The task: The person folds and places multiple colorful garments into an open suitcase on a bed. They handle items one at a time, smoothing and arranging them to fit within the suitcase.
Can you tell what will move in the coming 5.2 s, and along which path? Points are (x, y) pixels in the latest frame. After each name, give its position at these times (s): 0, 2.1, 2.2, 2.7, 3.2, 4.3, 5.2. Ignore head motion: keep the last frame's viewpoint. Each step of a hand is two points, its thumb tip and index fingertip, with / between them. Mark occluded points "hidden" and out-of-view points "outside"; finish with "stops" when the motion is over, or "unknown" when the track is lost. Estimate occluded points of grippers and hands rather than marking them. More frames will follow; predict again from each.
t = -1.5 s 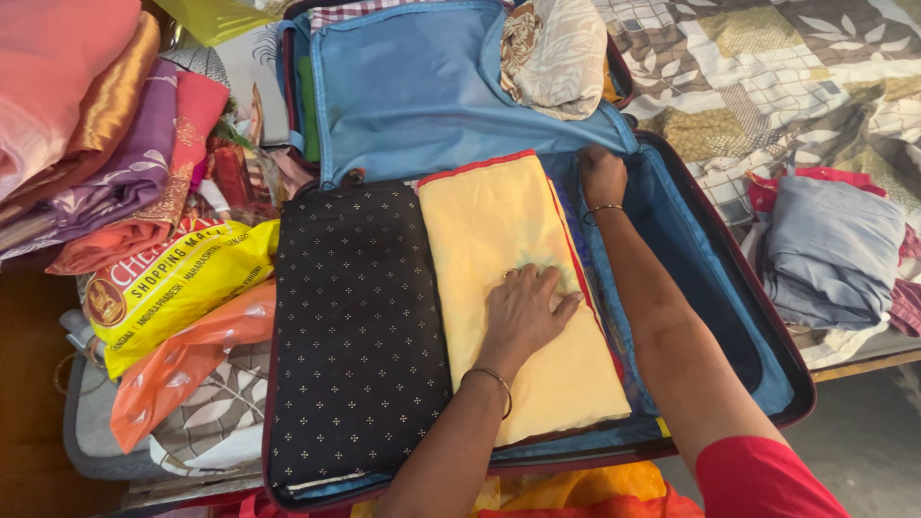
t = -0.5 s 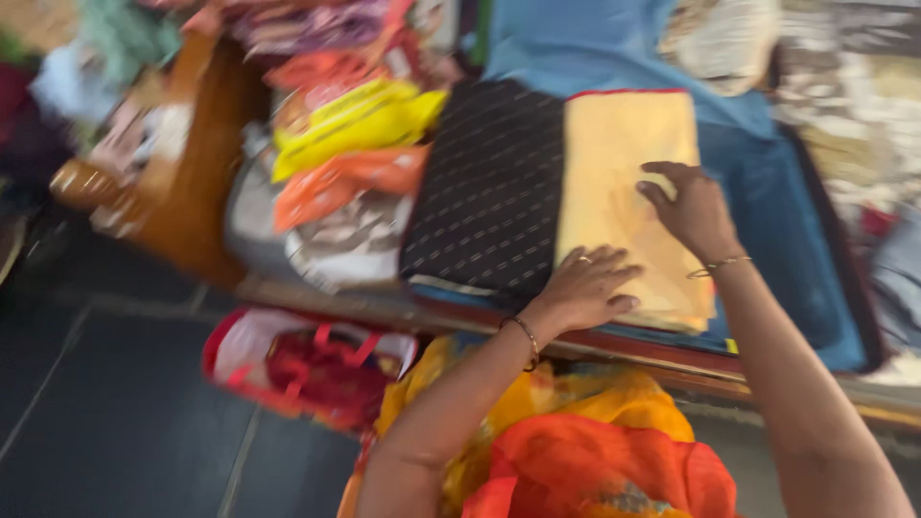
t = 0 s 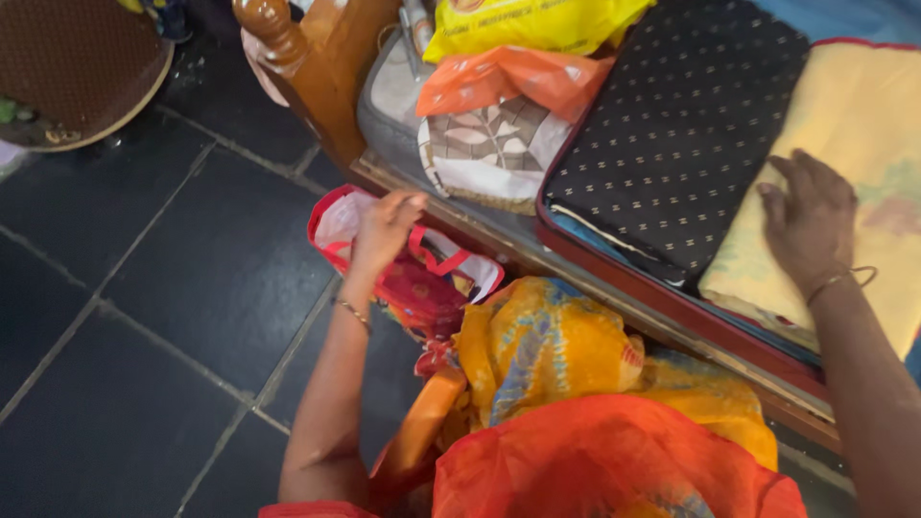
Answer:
pink and navy saree bundle with gold motifs: (417, 285) (409, 258) (413, 256) (429, 262) (419, 248) (816, 138) (771, 201)
left hand: (420, 201)/(421, 195) (436, 273)/(430, 279) (439, 268)/(432, 274) (434, 261)/(422, 261) (405, 221)/(390, 202) (843, 46)/(839, 8) (820, 288)/(793, 210)

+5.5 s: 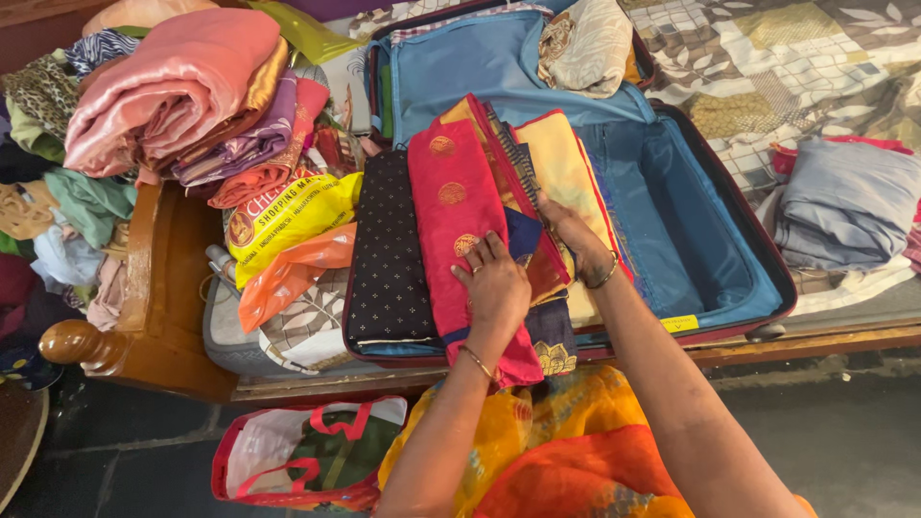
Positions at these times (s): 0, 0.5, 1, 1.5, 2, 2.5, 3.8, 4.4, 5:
pink and navy saree bundle with gold motifs: (486, 233) (458, 259) (454, 255) (454, 255) (452, 255) (449, 260) (452, 257) stops
left hand: (516, 263)/(486, 233) (355, 291)/(347, 266) (401, 277)/(386, 262) (490, 270)/(447, 242) (497, 236)/(466, 223) (464, 236)/(460, 230) (457, 241)/(469, 225) (478, 248)/(459, 229) (465, 256)/(457, 242)
right hand: (542, 194)/(523, 206) (533, 204)/(523, 203) (531, 207)/(533, 189) (528, 209)/(539, 204) (521, 223)/(513, 225) (481, 278)/(470, 261) (532, 210)/(505, 218) (524, 216)/(515, 221) (527, 203)/(511, 215)

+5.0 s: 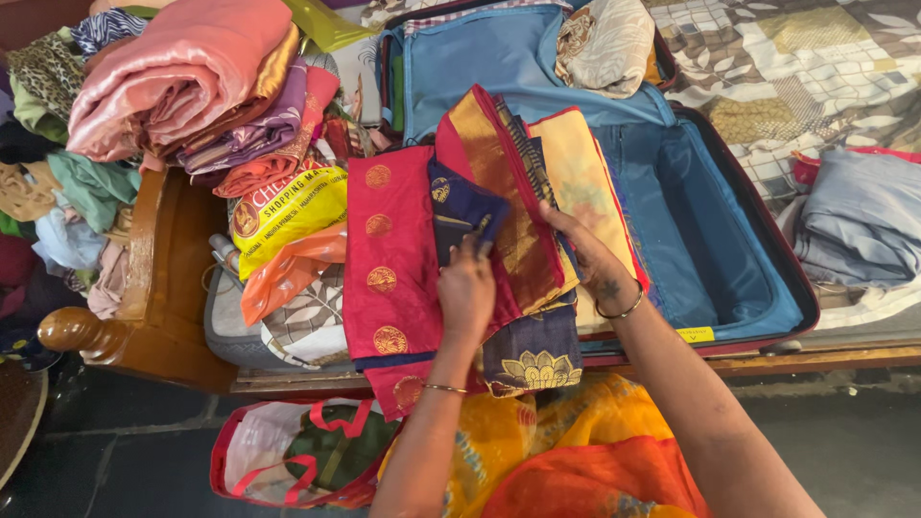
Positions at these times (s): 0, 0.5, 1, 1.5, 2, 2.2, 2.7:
left hand: (478, 257)/(471, 241) (373, 264)/(322, 258) (424, 265)/(387, 227) (466, 267)/(451, 248) (431, 260)/(412, 231) (453, 256)/(448, 230) (465, 259)/(443, 232)
right hand: (546, 205)/(528, 216) (529, 237)/(528, 212) (528, 240)/(527, 215) (527, 241)/(526, 212) (529, 239)/(528, 211) stops

